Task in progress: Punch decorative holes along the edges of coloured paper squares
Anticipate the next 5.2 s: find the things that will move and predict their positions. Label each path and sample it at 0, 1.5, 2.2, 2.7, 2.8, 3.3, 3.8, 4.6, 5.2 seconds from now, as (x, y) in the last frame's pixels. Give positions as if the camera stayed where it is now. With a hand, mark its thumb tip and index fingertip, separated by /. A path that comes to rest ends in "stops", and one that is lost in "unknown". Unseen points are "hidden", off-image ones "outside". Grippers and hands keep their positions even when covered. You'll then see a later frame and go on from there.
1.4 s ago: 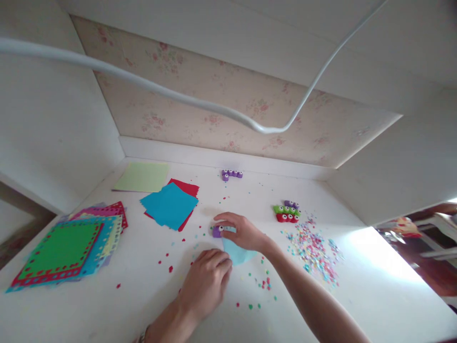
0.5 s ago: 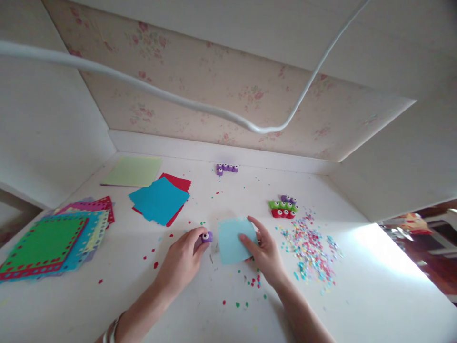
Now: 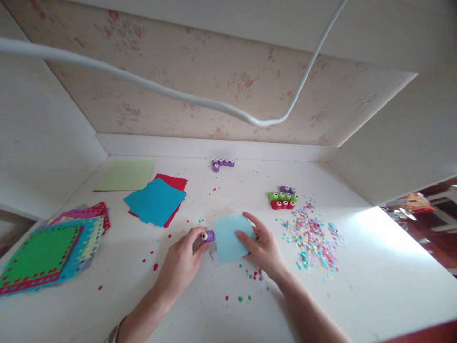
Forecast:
light blue paper square: (233, 237) (226, 245) (225, 247) (225, 247) (225, 247) (225, 247) (224, 252) (227, 247) (227, 247)
purple craft punch: (208, 235) (211, 241) (212, 242) (214, 240) (213, 241) (203, 239) (205, 251) (280, 186) (277, 189)
left hand: (207, 242)/(207, 235) (210, 246)/(213, 234) (209, 245)/(211, 232) (215, 233)/(213, 240) (214, 232)/(210, 240) (204, 234)/(203, 240) (202, 256)/(207, 238) (211, 248)/(215, 238) (209, 252)/(216, 253)
right hand: (239, 231)/(242, 215) (232, 252)/(227, 235) (232, 253)/(226, 236) (231, 253)/(228, 236) (231, 254)/(228, 237) (230, 259)/(227, 240) (231, 259)/(223, 239) (281, 184)/(279, 185) (227, 172)/(228, 165)

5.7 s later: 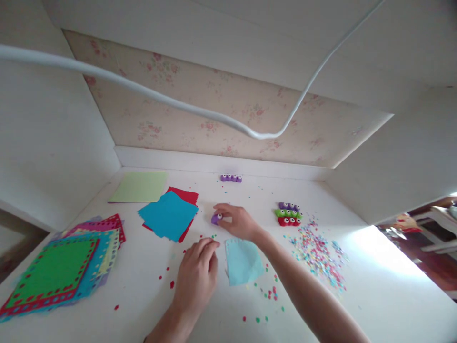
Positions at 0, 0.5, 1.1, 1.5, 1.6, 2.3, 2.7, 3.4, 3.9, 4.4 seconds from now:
light blue paper square: (243, 261) (245, 262) (252, 259) (250, 259) (250, 260) (250, 262) (248, 267) (242, 268) stops
purple craft punch: (216, 219) (219, 246) (225, 251) (226, 253) (226, 254) (230, 257) (230, 259) stops
left hand: (211, 253)/(222, 245) (219, 252)/(222, 241) (224, 257)/(226, 245) (225, 259)/(227, 247) (225, 259)/(228, 248) (231, 261)/(234, 251) (232, 265)/(233, 251) (229, 265)/(233, 254) stops
right hand: (221, 219)/(214, 207) (248, 256)/(245, 237) (254, 249)/(253, 238) (253, 250)/(253, 238) (253, 250)/(252, 238) (253, 252)/(253, 237) (254, 262)/(247, 245) (250, 264)/(242, 250) stops

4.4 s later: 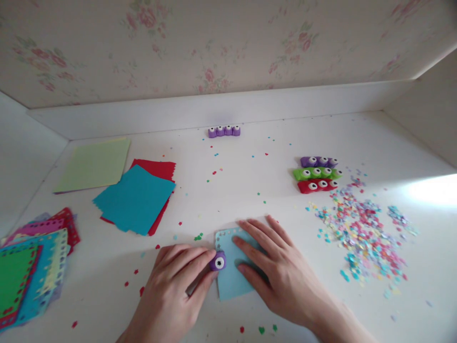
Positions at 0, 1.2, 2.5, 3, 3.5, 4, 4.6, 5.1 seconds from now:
light blue paper square: (237, 263) (237, 263) (237, 263) (237, 263) (237, 263) (236, 269) (232, 260) (228, 256)
purple craft punch: (218, 261) (221, 264) (221, 274) (222, 273) (221, 273) (214, 268) (212, 262) (213, 259)
left hand: (212, 270)/(218, 254) (220, 255)/(215, 268) (220, 275)/(230, 267) (214, 275)/(225, 275) (221, 278)/(229, 262) (215, 278)/(215, 256) (206, 268)/(210, 256) (210, 266)/(210, 246)
right hand: (246, 265)/(233, 241) (244, 278)/(234, 250) (247, 281)/(235, 253) (247, 281)/(235, 252) (246, 279)/(235, 252) (243, 272)/(233, 255) (238, 268)/(226, 243) (234, 268)/(227, 249)

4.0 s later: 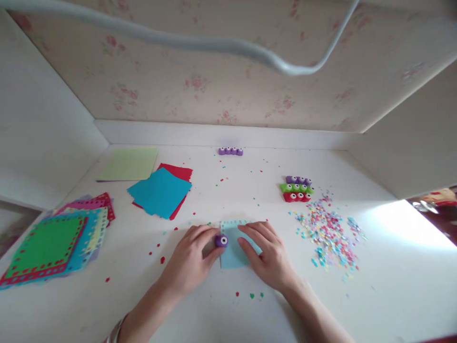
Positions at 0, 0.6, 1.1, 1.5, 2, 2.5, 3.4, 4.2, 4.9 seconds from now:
light blue paper square: (236, 244) (233, 240) (232, 232) (225, 227) (225, 227) (232, 236) (237, 239) stops
left hand: (221, 248)/(222, 233) (216, 239)/(219, 232) (219, 238)/(219, 227) (214, 239)/(221, 238) (215, 240)/(222, 237) (218, 236)/(222, 231) (218, 238)/(223, 234) (216, 241)/(222, 234) (218, 247)/(234, 231)
right hand: (243, 241)/(236, 229) (237, 246)/(230, 226) (235, 242)/(231, 228) (222, 238)/(216, 232) (231, 233)/(225, 231) (239, 234)/(230, 224) (238, 233)/(231, 225) (222, 241)/(217, 238) (229, 248)/(228, 258)

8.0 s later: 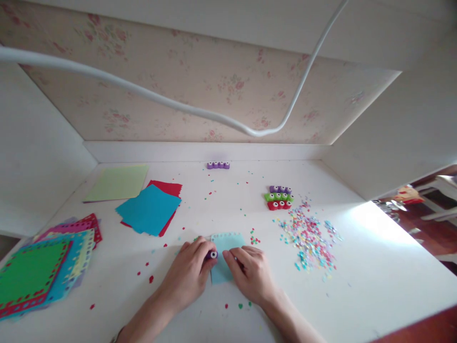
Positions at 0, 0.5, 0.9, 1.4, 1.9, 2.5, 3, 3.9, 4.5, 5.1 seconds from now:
light blue paper square: (226, 254) (225, 255) (241, 231) (237, 240) (231, 243) (231, 243) (231, 243) (231, 243) (236, 244) (236, 240)
purple craft punch: (212, 254) (209, 255) (205, 255) (199, 244) (210, 262) (269, 186) stops
purple craft punch: (227, 165) (227, 165) (227, 165) (227, 165) (227, 165) (227, 165) (227, 165) (208, 239) (210, 245) (211, 245)
left hand: (215, 257)/(216, 256) (208, 259)/(213, 242) (205, 259)/(209, 245) (198, 251)/(199, 240) (209, 269)/(212, 248) (212, 271)/(220, 259) (212, 271)/(221, 262) (205, 256)/(204, 236) (209, 253)/(212, 240) (206, 253)/(209, 241)
right hand: (227, 254)/(233, 270) (213, 259)/(207, 255) (230, 257)/(224, 245) (248, 242)/(242, 236) (212, 268)/(201, 260) (269, 182)/(270, 183) (254, 179)/(255, 175) (209, 237)/(205, 234) (243, 239)/(241, 228) (242, 234)/(245, 218)

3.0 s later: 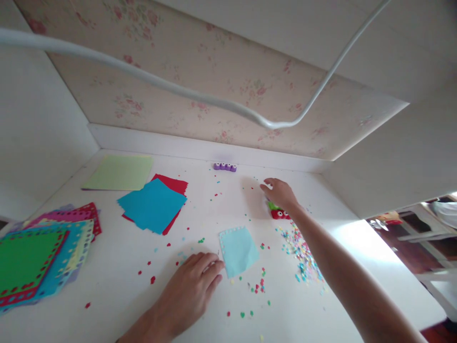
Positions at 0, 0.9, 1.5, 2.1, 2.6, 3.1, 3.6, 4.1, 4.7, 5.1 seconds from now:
purple craft punch: (233, 169) (215, 243) (217, 249) (218, 249) (216, 256) (216, 255) (215, 253) (217, 256) stops
left hand: (218, 276)/(228, 268) (212, 260)/(212, 240) (216, 258)/(219, 244) (213, 256)/(216, 245) (214, 263)/(220, 243) (210, 261)/(219, 245) (215, 258)/(217, 247) (217, 263)/(219, 250) stops
right hand: (261, 185)/(262, 182) (218, 241)/(214, 237) (249, 246)/(247, 234) (251, 241)/(252, 224) (249, 241)/(252, 224) (248, 242)/(250, 225) (249, 244)/(249, 226) stops

